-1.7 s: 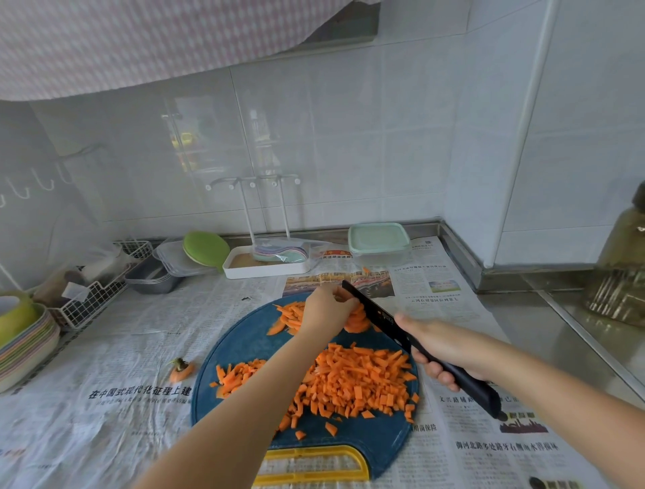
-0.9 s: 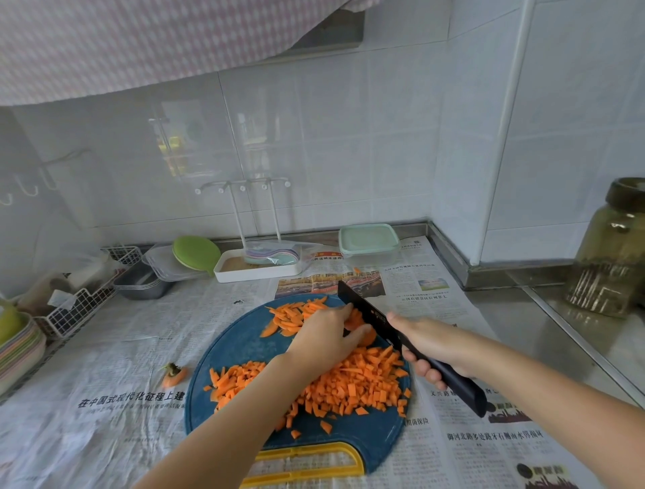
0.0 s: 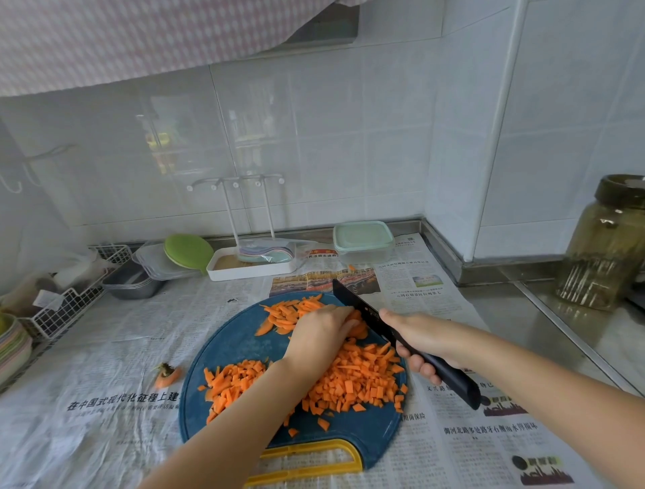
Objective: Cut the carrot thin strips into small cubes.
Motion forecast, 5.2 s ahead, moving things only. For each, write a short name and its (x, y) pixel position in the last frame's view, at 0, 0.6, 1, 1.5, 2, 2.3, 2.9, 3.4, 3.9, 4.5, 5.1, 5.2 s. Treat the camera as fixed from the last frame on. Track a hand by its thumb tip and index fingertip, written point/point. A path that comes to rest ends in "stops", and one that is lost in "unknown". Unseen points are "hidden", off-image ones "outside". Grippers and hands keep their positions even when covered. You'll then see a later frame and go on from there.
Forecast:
black kitchen knife: (395, 336) (400, 320) (416, 304) (441, 296) (489, 294) (506, 293) (463, 302) (456, 305) (452, 306) (418, 318) (395, 337) (396, 334)
round carrot slice: hidden hidden (422, 330) (422, 330) (429, 316) (458, 320) (338, 285) hidden hidden hidden hidden hidden
round carrot slice: hidden hidden hidden (464, 333) (464, 333) (464, 336) (341, 297) hidden hidden hidden hidden hidden
left hand: (354, 318)/(353, 310) (363, 324)/(356, 314) (362, 325)/(355, 309) (372, 310)/(366, 298) (434, 336)/(429, 327) (473, 335)/(465, 326) (348, 295)/(345, 297) (388, 334)/(391, 323) (387, 334)/(392, 328) (341, 303)/(347, 301) (355, 328)/(355, 297) (355, 328)/(355, 297)
right hand: (378, 307)/(402, 352) (383, 291)/(406, 335) (396, 278)/(422, 320) (423, 270)/(450, 312) (472, 266)/(498, 310) (491, 266)/(517, 309) (446, 276)/(471, 319) (440, 277)/(466, 323) (435, 280)/(461, 324) (402, 292)/(426, 336) (379, 307)/(400, 351) (379, 305)/(401, 349)

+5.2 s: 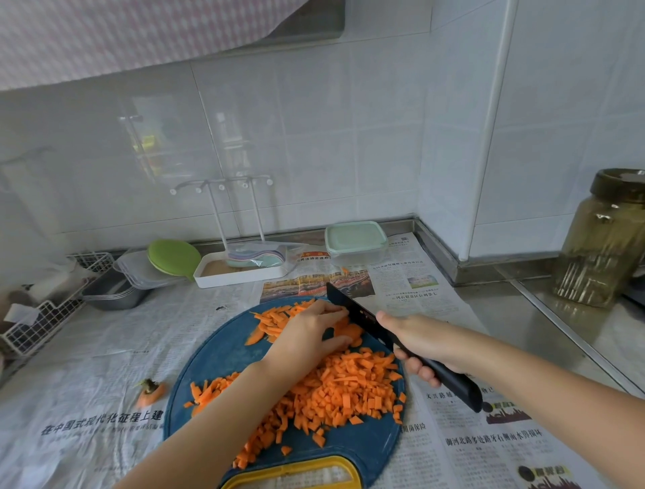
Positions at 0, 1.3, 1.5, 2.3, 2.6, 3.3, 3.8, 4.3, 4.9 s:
black kitchen knife: (393, 340) (388, 330) (387, 338) (396, 326) (391, 328) (387, 335) (397, 330) (391, 329) (390, 336)
left hand: (350, 334)/(348, 302) (350, 332)/(352, 304) (351, 332)/(351, 303) (357, 333)/(351, 305) (357, 333)/(350, 301) (357, 331)/(351, 299) (339, 325)/(348, 312) (336, 323)/(345, 310) (334, 322)/(342, 313)
right hand: (374, 310)/(399, 355) (371, 305)/(393, 343) (369, 309)/(394, 352) (378, 298)/(409, 340) (375, 300)/(403, 340) (366, 306)/(402, 349) (380, 302)/(411, 347) (372, 300)/(404, 343) (369, 305)/(402, 349)

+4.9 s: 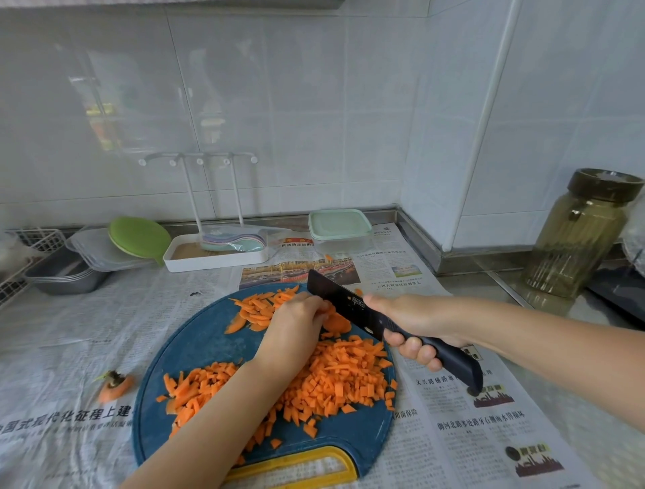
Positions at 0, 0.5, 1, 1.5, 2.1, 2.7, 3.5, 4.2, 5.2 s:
left hand: (322, 309)/(330, 301) (341, 324)/(333, 300) (344, 323)/(337, 300) (345, 324)/(335, 302) (343, 324)/(335, 299) (341, 327)/(333, 301) (337, 318)/(336, 300) (330, 314)/(328, 307) (330, 312)/(331, 304)
right hand: (362, 292)/(397, 336) (353, 296)/(390, 342) (374, 285)/(405, 328) (365, 287)/(401, 332) (357, 292)/(395, 335) (350, 301)/(387, 346) (356, 300)/(386, 347) (356, 283)/(391, 330) (352, 295)/(392, 340)

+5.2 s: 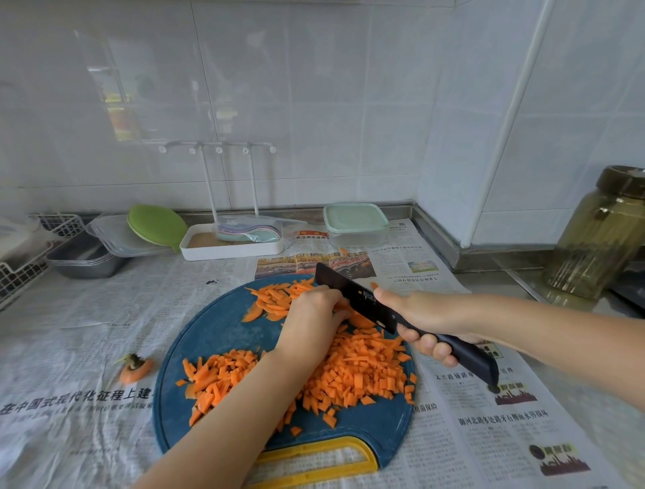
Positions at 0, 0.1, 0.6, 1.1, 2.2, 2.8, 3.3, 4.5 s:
black kitchen knife: (397, 319) (396, 319) (396, 324) (391, 326) (395, 304) (404, 314) (402, 314) (390, 322)
right hand: (372, 287)/(413, 332) (371, 288)/(411, 335) (371, 292)/(410, 340) (363, 293)/(403, 339) (374, 273)/(409, 321) (381, 283)/(420, 331) (380, 284)/(418, 331) (364, 291)/(403, 337)

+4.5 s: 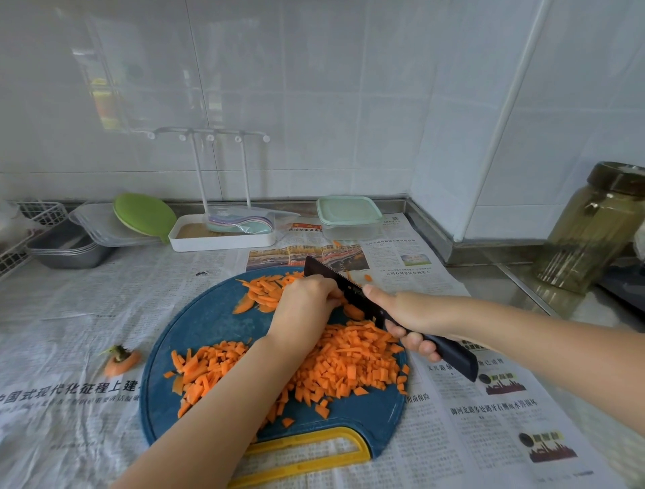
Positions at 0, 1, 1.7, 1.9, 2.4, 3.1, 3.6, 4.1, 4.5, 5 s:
black kitchen knife: (384, 315) (385, 314) (391, 308) (390, 306) (386, 307) (372, 310) (371, 314) (388, 319) stops
bunch of carrot slices: (350, 310) (349, 311) (351, 311) (351, 310) (350, 311) (341, 310) (336, 309) stops
left hand: (336, 293)/(341, 287) (338, 301)/(342, 295) (337, 302)/(337, 299) (335, 303)/(337, 302) (336, 297)/(339, 295) (320, 297)/(330, 296) (325, 296)/(329, 290) (329, 299)/(329, 287) (331, 298)/(333, 293) (332, 301)/(328, 294)
right hand: (359, 283)/(397, 330) (363, 281)/(396, 329) (368, 274)/(404, 323) (365, 273)/(404, 320) (361, 275)/(399, 319) (349, 278)/(383, 325) (345, 282)/(382, 330) (362, 286)/(403, 334) (354, 292)/(395, 343) (355, 291)/(397, 337)

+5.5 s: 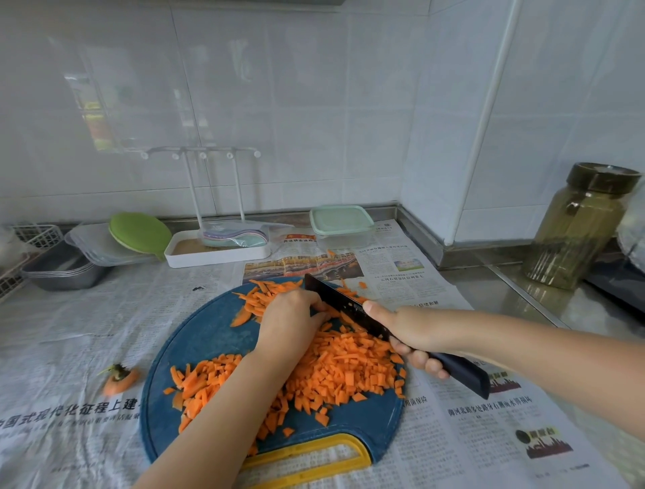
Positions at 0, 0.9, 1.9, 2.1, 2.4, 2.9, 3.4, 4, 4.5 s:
black kitchen knife: (390, 331) (383, 332) (385, 314) (389, 320) (388, 323) (372, 323) (374, 321) (363, 296) (354, 278)
bunch of carrot slices: (333, 313) (340, 317) (339, 319) (343, 322) (343, 324) (343, 323) (343, 323) (349, 309) (349, 309)
left hand: (326, 307)/(324, 304) (332, 309)/(331, 305) (332, 312)/(329, 310) (334, 308)/(330, 306) (334, 308)/(332, 305) (335, 304)/(334, 300) (329, 301)/(322, 298) (339, 288)/(328, 289) (320, 287)/(312, 295)
right hand: (359, 299)/(400, 348) (352, 302)/(391, 355) (359, 282)/(401, 324) (363, 288)/(405, 331) (360, 291)/(403, 336) (342, 299)/(383, 341) (346, 294)/(386, 337) (344, 266)/(378, 310) (341, 251)/(370, 291)

